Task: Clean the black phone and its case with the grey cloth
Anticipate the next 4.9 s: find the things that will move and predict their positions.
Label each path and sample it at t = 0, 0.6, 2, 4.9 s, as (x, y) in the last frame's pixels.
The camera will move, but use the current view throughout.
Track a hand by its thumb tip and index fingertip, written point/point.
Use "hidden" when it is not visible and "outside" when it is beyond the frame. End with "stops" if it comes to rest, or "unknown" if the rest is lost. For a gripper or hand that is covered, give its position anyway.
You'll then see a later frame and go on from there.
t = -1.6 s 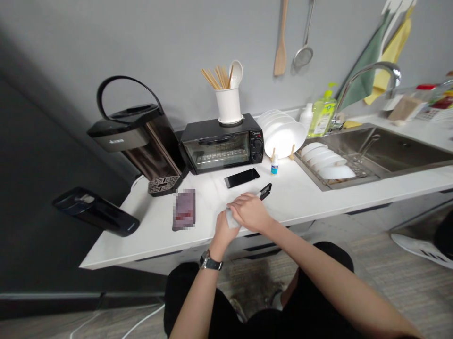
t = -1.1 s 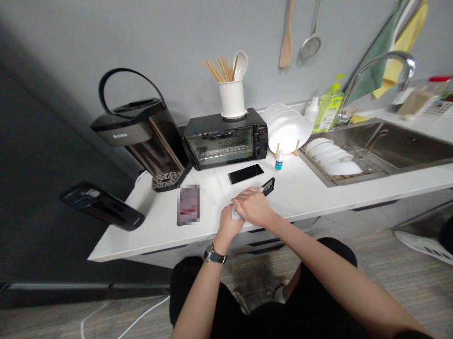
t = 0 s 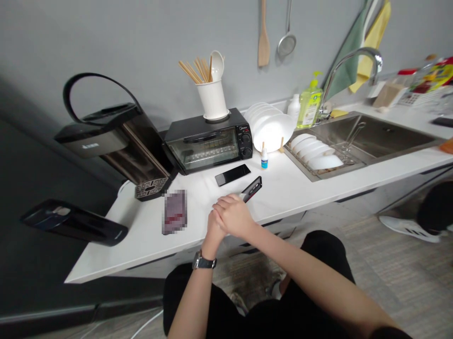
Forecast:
right hand: (215, 211)/(218, 212) (223, 201)/(226, 206) (216, 210)/(217, 211) (216, 212)/(217, 211)

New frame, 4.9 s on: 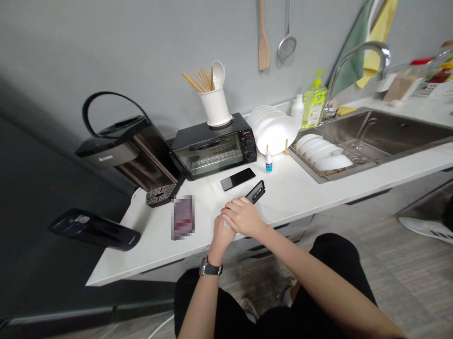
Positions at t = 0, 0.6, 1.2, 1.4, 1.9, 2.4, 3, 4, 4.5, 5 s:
black phone case: (252, 195) (251, 189) (253, 198) (254, 199) (250, 200) (255, 187) (261, 170) (253, 186) (252, 189) (251, 191)
grey cloth: (227, 223) (265, 189) (243, 197) (245, 192) (242, 197) hidden hidden (256, 171) (246, 204) (252, 188)
left hand: (233, 218)/(237, 219) (253, 190)/(254, 188) (250, 197)/(251, 199) stops
right hand: (221, 216)/(223, 216) (270, 174)/(248, 185) (237, 183)/(242, 188) (241, 175)/(244, 182) (231, 177)/(235, 183) (229, 190)/(235, 195) (230, 194)/(237, 196) (251, 160)/(254, 176) (230, 193)/(236, 194) (247, 167)/(254, 176)

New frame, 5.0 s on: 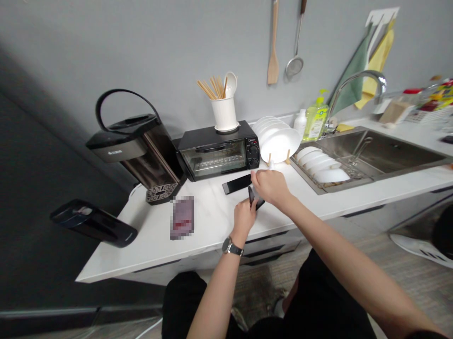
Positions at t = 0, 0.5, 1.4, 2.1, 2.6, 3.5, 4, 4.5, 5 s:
black phone case: (253, 197) (256, 197) hidden (256, 210) (256, 205) (257, 196) (256, 197) (259, 198) (257, 207)
grey cloth: (256, 193) (262, 189) (268, 176) (267, 176) (271, 179) (262, 182) (260, 186) (262, 188) (252, 201)
right hand: (252, 173)/(258, 182) (252, 172)/(257, 186) (236, 190)/(241, 194) (236, 190)/(242, 193) (240, 194)/(239, 195) (254, 172)/(261, 185) (253, 172)/(256, 181) (256, 173)/(263, 186) (243, 191)/(247, 194)

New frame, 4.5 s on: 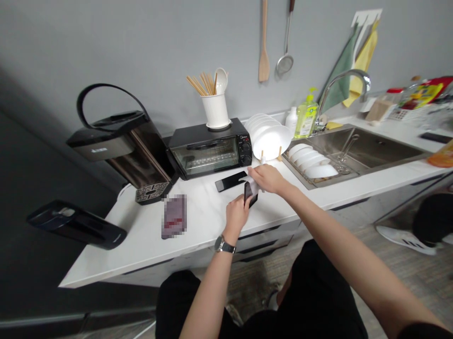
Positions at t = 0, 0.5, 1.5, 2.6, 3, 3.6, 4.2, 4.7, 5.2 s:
black phone case: (251, 194) (249, 204) hidden hidden (250, 198) (250, 207) (248, 203) (240, 208) (261, 194)
grey cloth: (253, 184) (243, 197) (260, 175) (255, 171) (246, 185) (257, 171) (259, 192) (269, 187) (257, 196)
left hand: (249, 197)/(248, 201) (245, 202)/(246, 204) (247, 201)/(246, 201) (245, 201)/(246, 205) (249, 199)/(249, 201) (246, 201)/(247, 206) (245, 205)/(248, 205) (243, 206)/(247, 208) (241, 208)/(244, 211)
right hand: (247, 169)/(254, 183) (234, 187)/(238, 190) (230, 187)/(238, 192) (223, 185)/(232, 189) (240, 173)/(244, 183) (226, 183)/(234, 187) (258, 178)/(251, 189) (237, 199)/(240, 191) (223, 215)/(225, 201)

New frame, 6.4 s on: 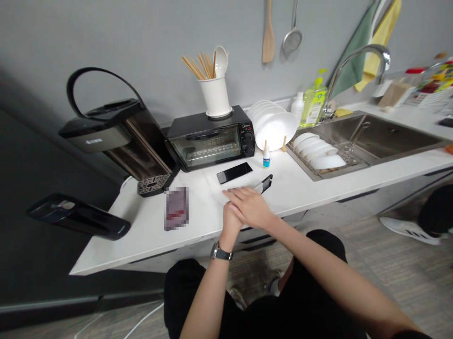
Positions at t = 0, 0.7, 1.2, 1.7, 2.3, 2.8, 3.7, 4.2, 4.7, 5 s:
black phone case: (263, 186) (250, 197) (245, 199) (264, 186) (261, 187) (261, 187) (250, 197) (246, 199) (259, 188) (250, 196)
grey cloth: (257, 189) (272, 174) (267, 180) (261, 187) (255, 191) (251, 195) (277, 179) (257, 190) (242, 198) (260, 192)
left hand: (242, 201)/(247, 203) (248, 198)/(251, 197) (246, 200)/(250, 202) (245, 200)/(248, 201) (242, 199)/(248, 205) (244, 202)/(247, 202) (247, 197)/(251, 196) (245, 199)/(250, 198) (244, 198)/(243, 195) (248, 196)/(251, 197)
right hand: (230, 206)/(225, 194) (251, 183)/(249, 174) (240, 198)/(240, 181) (231, 214)/(232, 191) (225, 216)/(226, 195) (219, 223)/(219, 203) (246, 188)/(246, 180) (244, 192)/(241, 184) (211, 233)/(212, 210) (250, 181)/(251, 179)

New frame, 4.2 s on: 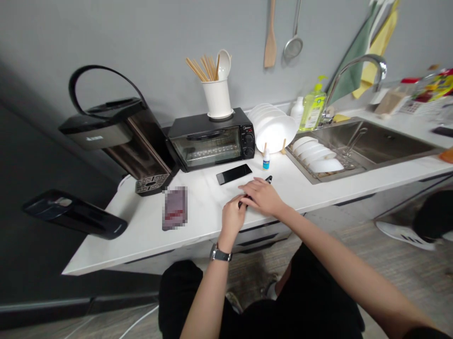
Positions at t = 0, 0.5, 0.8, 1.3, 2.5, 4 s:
black phone case: (246, 201) (259, 190) (250, 198) (248, 199) (263, 177) (252, 209)
grey cloth: (258, 192) (242, 200) (260, 194) (256, 193) (232, 198) hidden
left hand: (245, 200)/(250, 200) (244, 199)/(243, 196) (248, 198)/(251, 198) (247, 200)/(250, 201) (249, 195)/(253, 197) (252, 194)/(255, 196)
right hand: (244, 193)/(242, 185) (210, 234)/(211, 211) (251, 183)/(252, 181) (250, 184)/(251, 183) (233, 199)/(233, 199) (245, 176)/(247, 184)

